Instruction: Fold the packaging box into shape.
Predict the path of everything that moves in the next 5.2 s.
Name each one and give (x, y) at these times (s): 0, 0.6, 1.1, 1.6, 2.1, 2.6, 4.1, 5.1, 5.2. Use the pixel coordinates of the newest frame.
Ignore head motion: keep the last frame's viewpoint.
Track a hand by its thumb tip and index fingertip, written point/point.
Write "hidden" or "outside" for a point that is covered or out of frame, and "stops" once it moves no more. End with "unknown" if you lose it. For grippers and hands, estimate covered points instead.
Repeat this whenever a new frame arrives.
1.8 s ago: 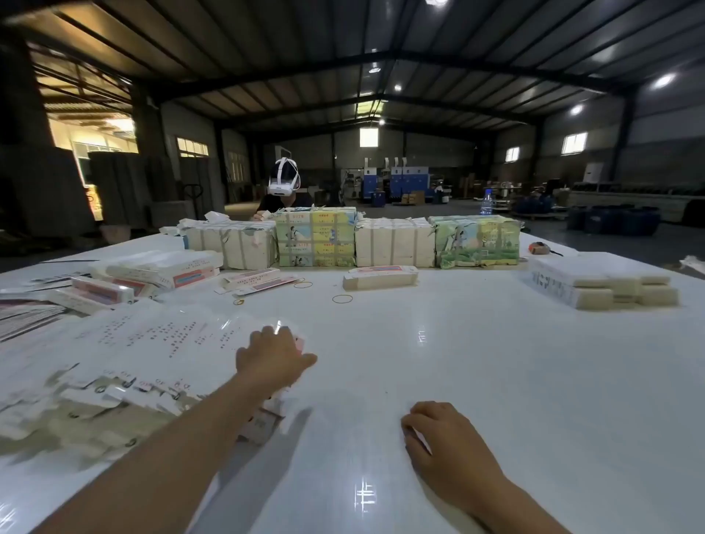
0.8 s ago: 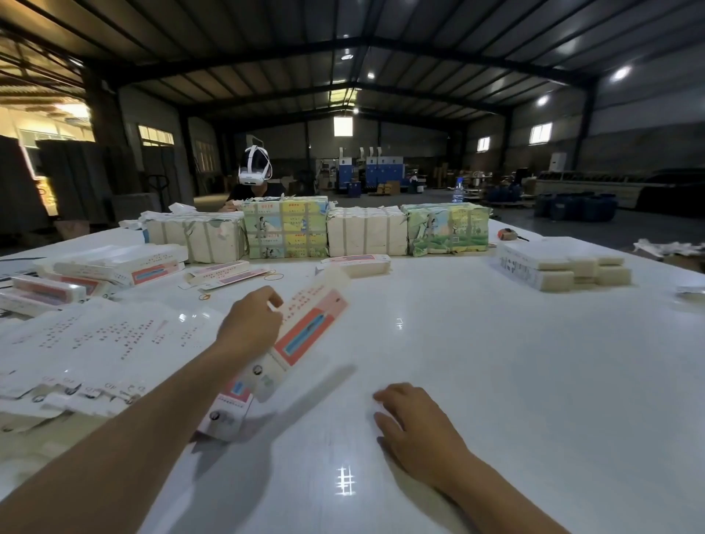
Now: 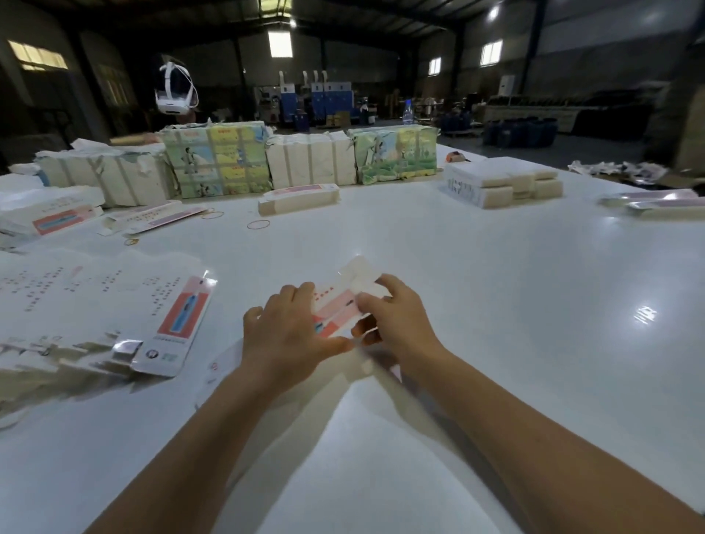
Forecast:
white and pink toothbrush box: (297, 330) (274, 347) (274, 328) (283, 328) (287, 336) (286, 337) (276, 340) (297, 343) (299, 313)
left hand: (352, 332)/(312, 281) (340, 344)/(304, 281) (331, 329)/(301, 288) (343, 335)/(311, 293) (347, 343)/(316, 297) (347, 339)/(317, 294) (341, 343)/(309, 304) (330, 359)/(316, 315) (326, 356)/(310, 295)
right hand: (360, 295)/(357, 282) (352, 299)/(341, 293) (347, 293)/(365, 271) (350, 295)/(342, 288) (358, 297)/(338, 297) (347, 306)/(344, 294) (354, 304)/(346, 322) (324, 350)/(308, 292) (340, 324)/(327, 273)

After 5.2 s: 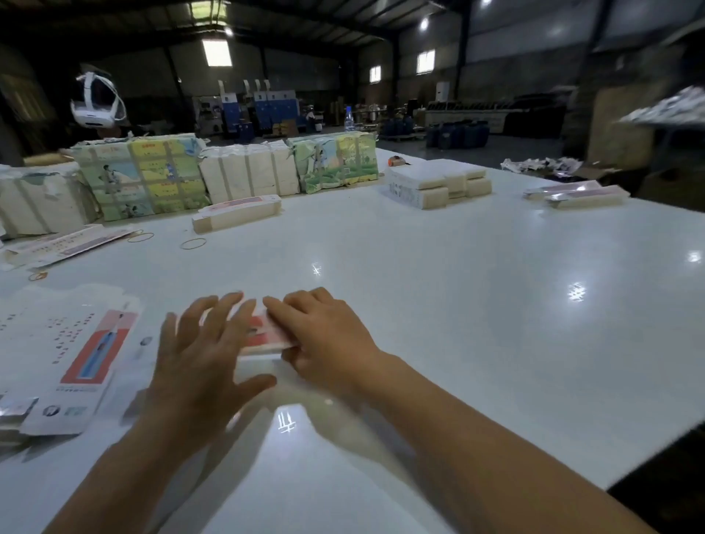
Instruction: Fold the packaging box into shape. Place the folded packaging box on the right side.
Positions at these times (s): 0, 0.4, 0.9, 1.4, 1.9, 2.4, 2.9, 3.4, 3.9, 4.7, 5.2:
white and pink toothbrush box: (226, 339) (578, 201) (648, 267) stops
white and pink toothbrush box: (88, 363) (88, 363) (88, 363) (88, 363) (89, 357) (78, 363) (260, 381) (236, 360) (233, 347) (241, 363) (254, 364)
right hand: (283, 342)/(264, 290) (591, 231)/(598, 209) (563, 228)/(570, 203) (315, 335)/(318, 338) (312, 330)/(309, 328) (312, 332)/(308, 330) (334, 307)/(344, 315) (325, 292)/(320, 270) (312, 305)/(295, 297) (309, 316)/(289, 313) (302, 318)/(308, 294)

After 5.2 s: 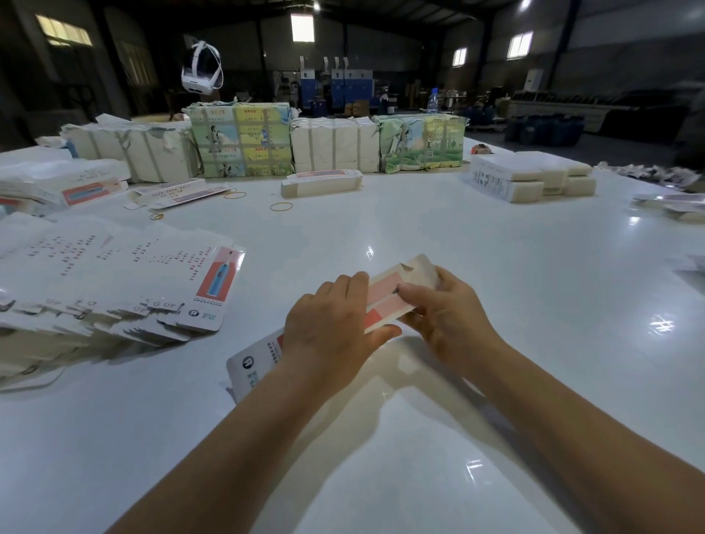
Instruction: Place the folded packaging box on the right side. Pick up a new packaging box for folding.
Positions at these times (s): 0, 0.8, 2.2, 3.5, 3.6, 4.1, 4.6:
white and pink toothbrush box: (333, 325) (323, 324) (298, 336) (689, 286) stops
white and pink toothbrush box: (213, 286) (213, 286) (213, 286) (213, 286) (213, 286) (213, 286) (198, 283)
left hand: (402, 320)/(363, 277) (384, 335)/(351, 285) (377, 334)/(350, 293) unknown
right hand: (397, 287)/(402, 265) (403, 272)/(382, 273) (368, 337)/(368, 254) unknown

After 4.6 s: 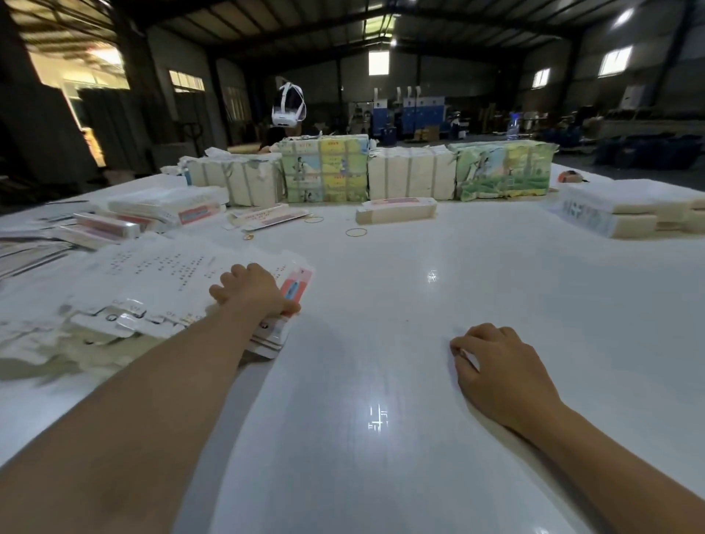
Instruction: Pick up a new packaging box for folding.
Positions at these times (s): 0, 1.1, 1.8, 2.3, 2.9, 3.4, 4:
white and pink toothbrush box: (281, 303) (417, 358) (388, 353) (396, 349) (397, 355) (397, 362) (399, 362)
left hand: (301, 309)/(251, 281) (474, 406)/(429, 318) (453, 372)/(412, 291) (452, 374)/(412, 320) (445, 370)/(418, 328) (443, 381)/(420, 326) (452, 374)/(428, 314)
right hand: (459, 345)/(448, 340) (484, 321)/(478, 320) (460, 335)/(460, 333) (458, 346)/(455, 338) (480, 329)/(470, 324) (478, 332)/(458, 330) (471, 326)/(470, 322)

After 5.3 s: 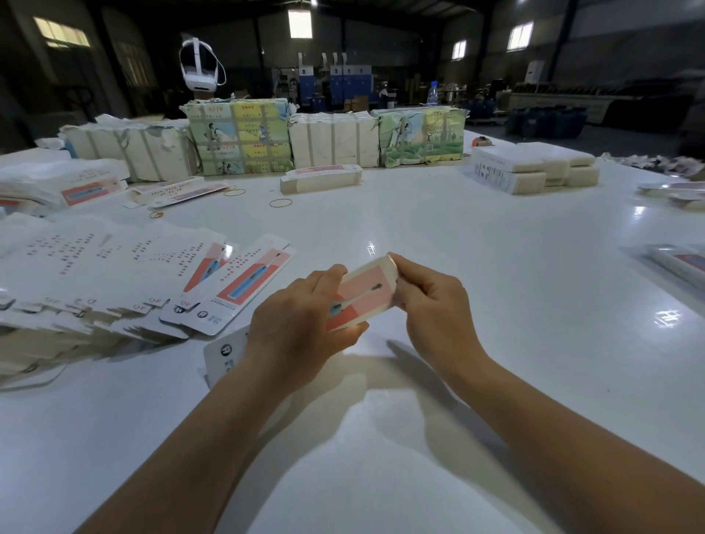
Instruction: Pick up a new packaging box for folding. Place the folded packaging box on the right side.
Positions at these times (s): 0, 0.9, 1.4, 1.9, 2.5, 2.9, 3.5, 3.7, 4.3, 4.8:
white and pink toothbrush box: (308, 319) (299, 314) (505, 180) outside (699, 239) stops
white and pink toothbrush box: (239, 285) (239, 285) (239, 285) (239, 285) (239, 285) (249, 282) (266, 271) (314, 312) (332, 317) (334, 321)
left hand: (358, 330)/(336, 274) (351, 317)/(331, 266) unknown
right hand: (399, 276)/(371, 270) (357, 307)/(367, 224) (507, 210)/(512, 170) outside (388, 309)/(383, 308) (386, 309)/(376, 306) (383, 311)/(374, 308) (420, 260)/(404, 269) (413, 275)/(399, 262) (383, 301)/(370, 300)

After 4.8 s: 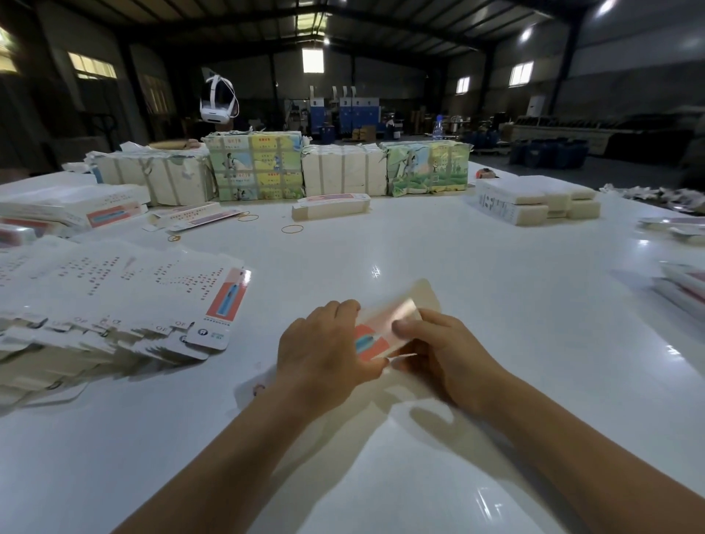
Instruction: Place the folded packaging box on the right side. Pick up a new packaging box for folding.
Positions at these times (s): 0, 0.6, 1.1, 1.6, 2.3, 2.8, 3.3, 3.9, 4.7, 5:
white and pink toothbrush box: (344, 347) (332, 338) (335, 353) (338, 352) (336, 350) (338, 346) (333, 347) (312, 341) (573, 250) (699, 323)
left hand: (390, 351)/(357, 297) (380, 347)/(355, 311) (388, 361)/(363, 321) (394, 357)/(365, 318) (390, 359)/(360, 321) (388, 355)/(363, 313) (386, 353)/(360, 304) (364, 348)/(344, 307) (322, 361)/(325, 344) (350, 355)/(363, 348)
right hand: (392, 329)/(380, 328) (402, 308)/(395, 302) (411, 317)/(399, 311) (404, 315)/(456, 273) (402, 312)/(389, 321) (415, 314)/(404, 297) (422, 317)/(388, 310) (375, 353)/(376, 287) (604, 270)/(595, 244) outside

